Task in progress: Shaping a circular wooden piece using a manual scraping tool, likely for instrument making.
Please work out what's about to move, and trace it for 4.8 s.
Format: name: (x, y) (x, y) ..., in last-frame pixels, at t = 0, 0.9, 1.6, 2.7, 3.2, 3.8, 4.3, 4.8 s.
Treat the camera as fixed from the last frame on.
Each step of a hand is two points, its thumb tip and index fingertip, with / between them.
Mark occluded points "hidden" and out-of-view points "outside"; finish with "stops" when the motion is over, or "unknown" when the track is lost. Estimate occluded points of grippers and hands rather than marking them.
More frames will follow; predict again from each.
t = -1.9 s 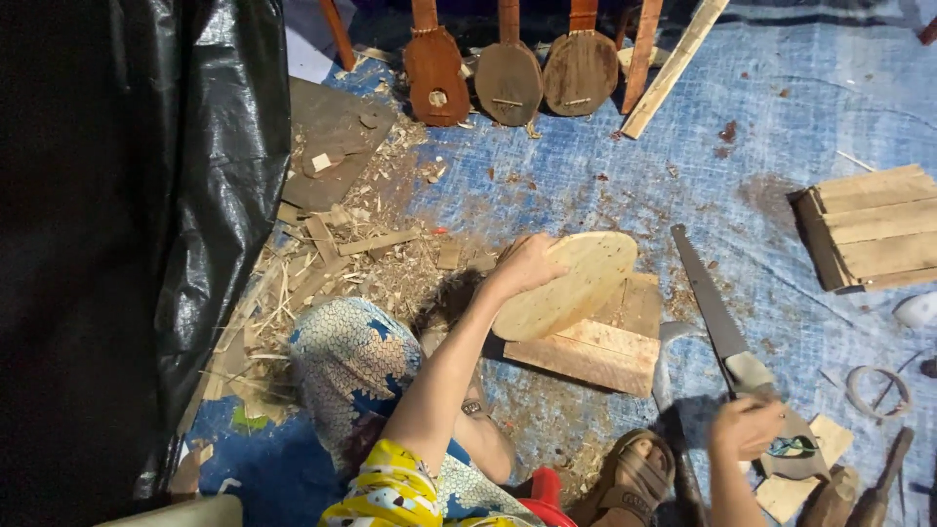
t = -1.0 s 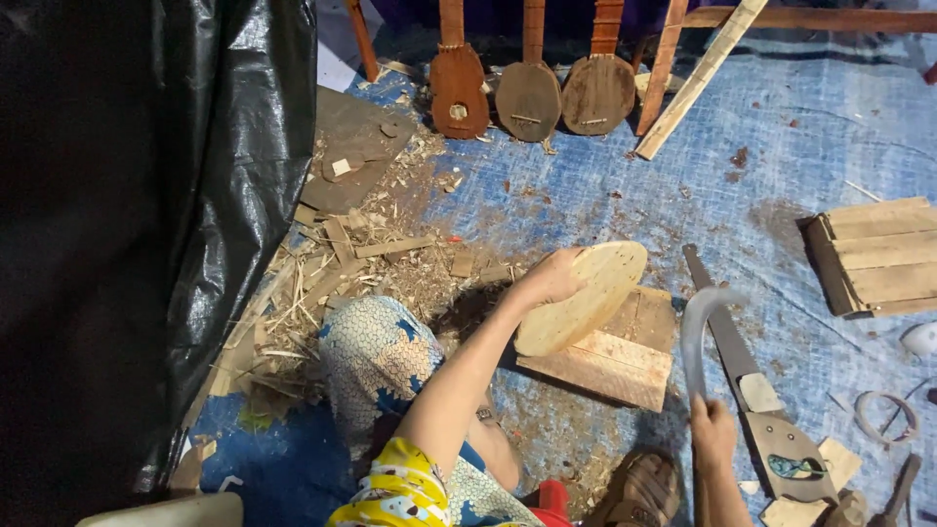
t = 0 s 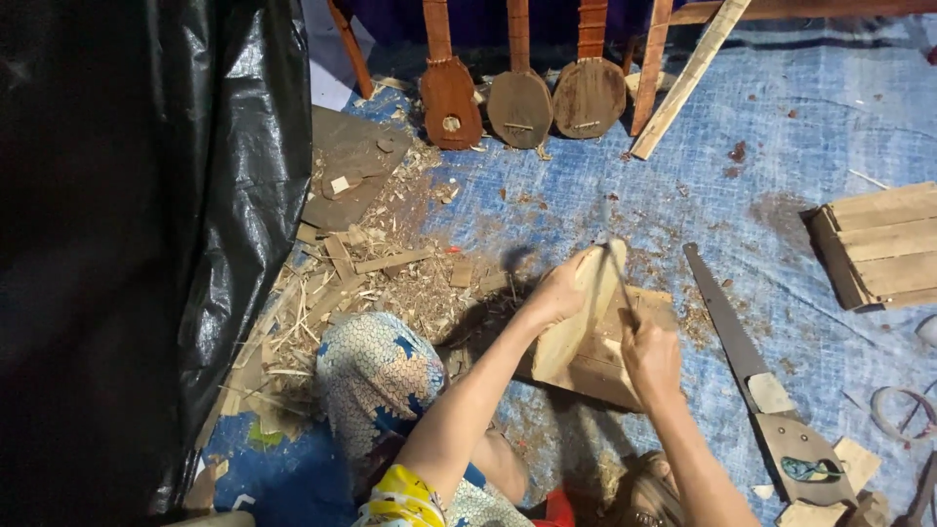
oval pale wooden piece: (581, 312) (577, 311) (578, 313) (588, 301) (589, 301) (592, 300) (597, 297) (588, 300)
curved sickle blade: (627, 296) (610, 286) (635, 296) (634, 286) (636, 284) (629, 289) (636, 277) (654, 296)
left hand: (584, 300)/(597, 260) (577, 299)/(585, 249) (579, 308)/(589, 257) (589, 315)/(604, 261) (596, 313)/(609, 259) (599, 320)/(606, 260) (598, 322)/(606, 263) (599, 315)/(609, 256)
right hand: (620, 317)/(623, 340) (618, 341)/(631, 348) (631, 334)/(637, 352) (625, 318)/(629, 352) (630, 330)/(633, 348) (622, 323)/(626, 342) (629, 324)/(635, 344) (644, 341)/(647, 350)

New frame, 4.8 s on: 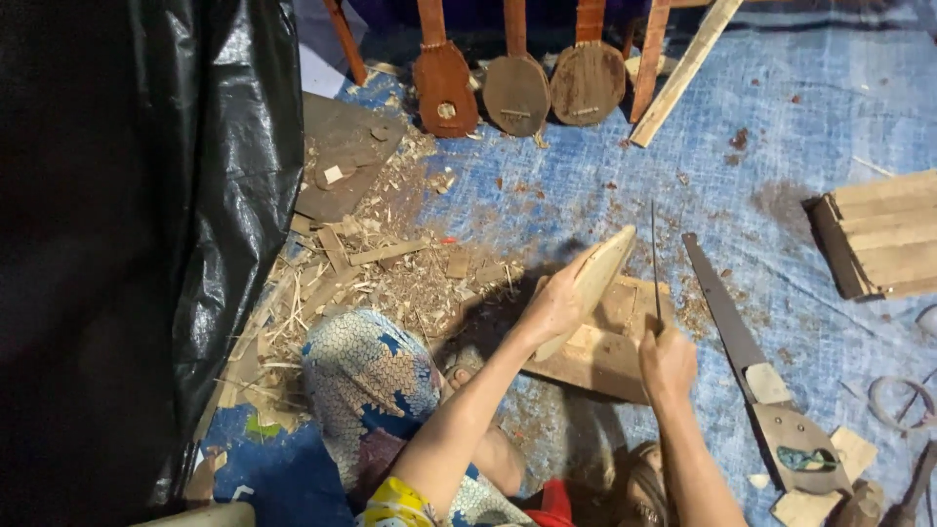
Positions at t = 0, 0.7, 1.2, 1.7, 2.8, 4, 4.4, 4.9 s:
oval pale wooden piece: (589, 290) (593, 293) (593, 297) (583, 301) (600, 299) (631, 308) (646, 321) (647, 322)
curved sickle blade: (656, 285) (703, 383) (693, 405) stops
small piece of sandpaper: (767, 384) (767, 384) (767, 384) (759, 383) (752, 329) (712, 292) (715, 264) (713, 261)
left hand: (599, 305)/(610, 245) (579, 298)/(596, 247) (581, 304)/(598, 250) (571, 311)/(586, 252) (578, 311)/(595, 261) (607, 336)/(632, 287) (626, 361)/(652, 312) (630, 363)/(650, 314)
right hand: (644, 330)/(647, 339) (699, 423)/(710, 434) (693, 406)/(729, 429) (759, 386)/(759, 376) (767, 336)/(762, 331) (746, 254)/(705, 271) (703, 261)/(713, 251) (687, 248)/(702, 249)

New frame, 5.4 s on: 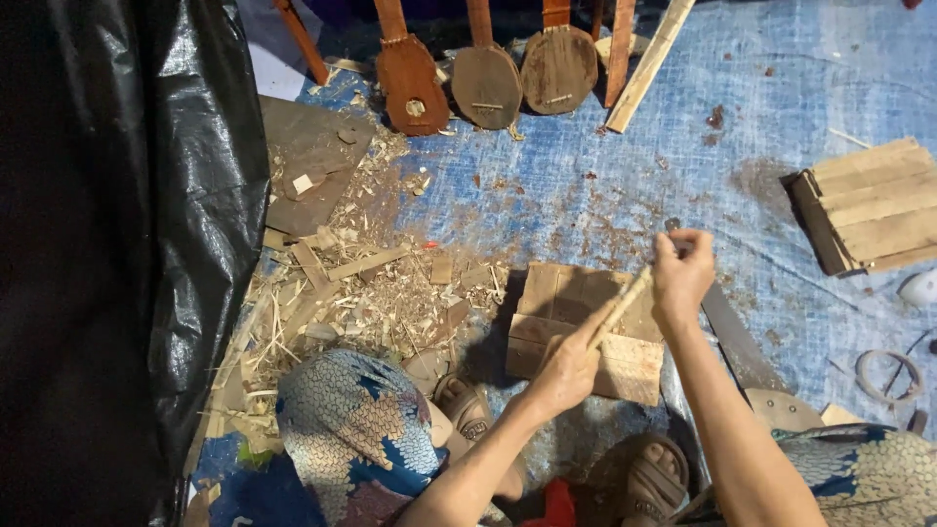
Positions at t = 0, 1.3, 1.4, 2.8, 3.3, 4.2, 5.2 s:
small piece of sandpaper: (681, 249) (688, 251) (678, 245) (677, 251) (682, 251) (678, 282) (682, 254)
left hand: (601, 355)/(618, 306) (601, 358)/(615, 328) (595, 351)/(617, 307) (591, 346)/(617, 301) (588, 350)/(614, 304) (589, 334)/(611, 291) (600, 339)/(624, 299)
right hand: (656, 238)/(667, 236) (671, 241)/(681, 238) (663, 240)/(672, 235) (661, 241)/(669, 235) (664, 244)/(674, 238) (683, 245)/(688, 246) (662, 250)/(664, 244)

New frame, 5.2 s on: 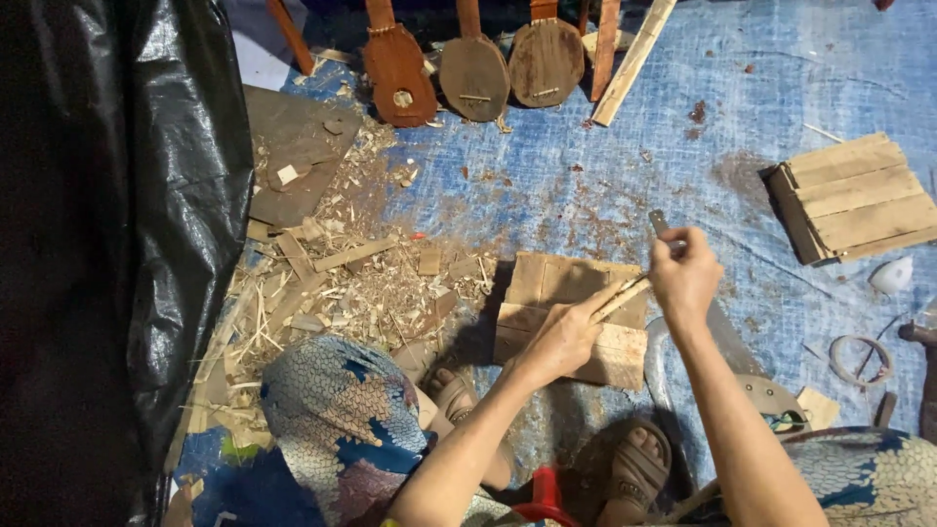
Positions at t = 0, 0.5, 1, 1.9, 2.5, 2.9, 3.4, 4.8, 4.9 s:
oval pale wooden piece: (608, 307) (591, 308) (593, 293) (606, 318) (604, 321) (593, 326) (603, 331) (594, 315) (594, 310)
small piece of sandpaper: (675, 250) (684, 267) (693, 284) (683, 268) (682, 260) (669, 262) (683, 269) (669, 241) (661, 273)
left hand: (595, 334)/(619, 295) (560, 317)/(562, 303) (571, 315)/(591, 282) (620, 351)/(638, 313) (612, 357)/(636, 323) (601, 361)/(631, 322) (602, 363)/(634, 330) (584, 340)/(599, 298) (567, 338)/(575, 290)
right hand: (655, 246)/(657, 240) (699, 234)/(689, 235) (698, 240)/(696, 248) (676, 259)/(686, 244) (669, 259)/(677, 246) (657, 264)/(660, 251) (670, 268)/(677, 265) (657, 224)/(659, 224) (678, 229)/(658, 236)

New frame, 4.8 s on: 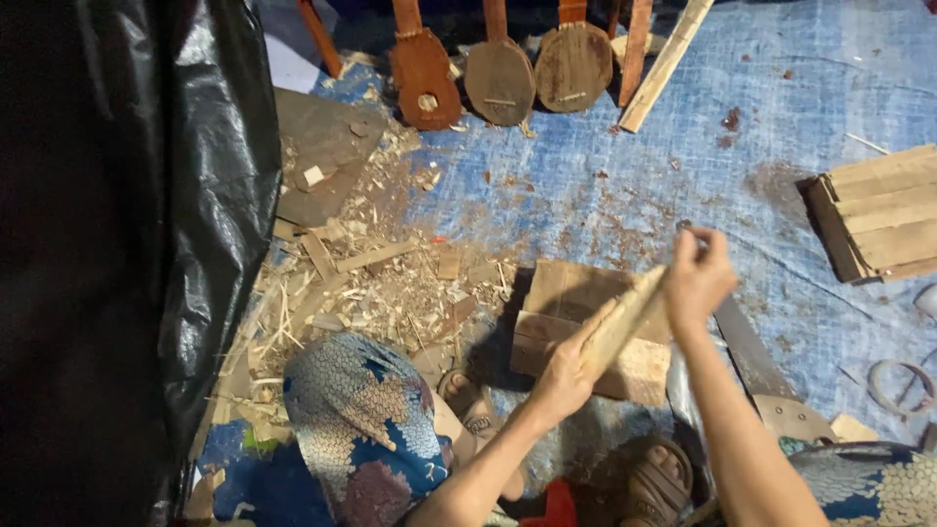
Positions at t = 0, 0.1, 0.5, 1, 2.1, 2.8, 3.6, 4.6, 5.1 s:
oval pale wooden piece: (616, 325) (616, 320) (612, 333) (624, 327) (637, 311) (620, 307) (626, 313) (637, 318) (640, 313)
small piece of sandpaper: (697, 250) (688, 283) (653, 292) (688, 254) (693, 295) (651, 277) (667, 274) (685, 276) (687, 271)
left hand: (605, 350)/(622, 308) (588, 347)/(597, 299) (601, 345)/(595, 297) (623, 364)/(642, 301) (621, 350)/(641, 298) (615, 342)/(630, 290) (611, 349)/(638, 299) (610, 350)/(640, 310) (617, 348)/(646, 306)
right hand: (685, 233)/(688, 232) (707, 238)/(685, 244) (670, 248)/(661, 270) (669, 231)/(688, 230) (719, 237)/(729, 241) (671, 233)/(676, 234) (679, 234)/(672, 238) (695, 230)/(707, 235) (691, 230)/(700, 253)

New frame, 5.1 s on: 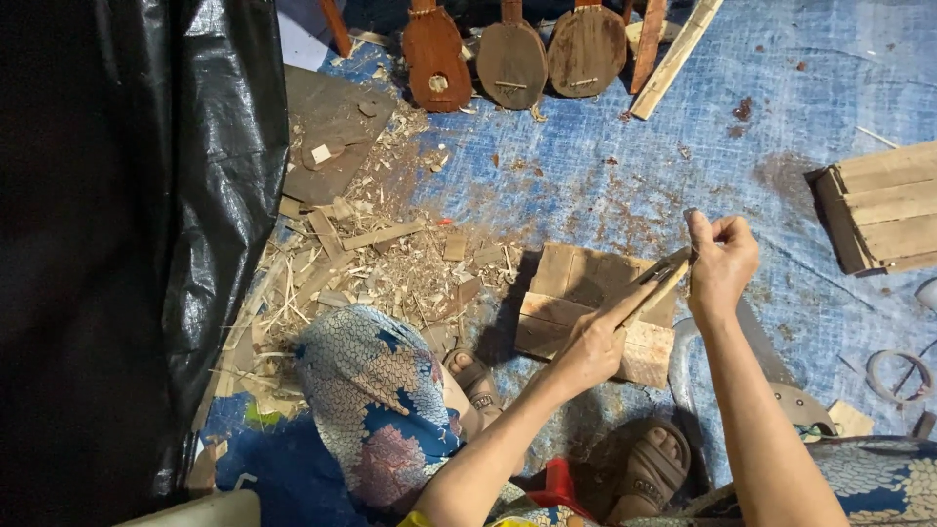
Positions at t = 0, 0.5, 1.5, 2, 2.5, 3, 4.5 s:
small piece of sandpaper: (693, 255) (685, 248) (691, 250) (665, 255) (653, 279) (684, 263) (668, 270)
left hand: (622, 329)/(652, 287) (626, 318)/(653, 273) (623, 316)/(655, 273) (616, 314)/(643, 271) (601, 303)/(628, 281) (637, 324)/(663, 277) (614, 314)/(639, 286)
right hand: (698, 213)/(706, 236) (694, 205)/(691, 230) (708, 208)/(710, 231) (679, 212)/(684, 234) (657, 240)/(669, 246) (690, 230)/(708, 234) (650, 244)/(659, 240)

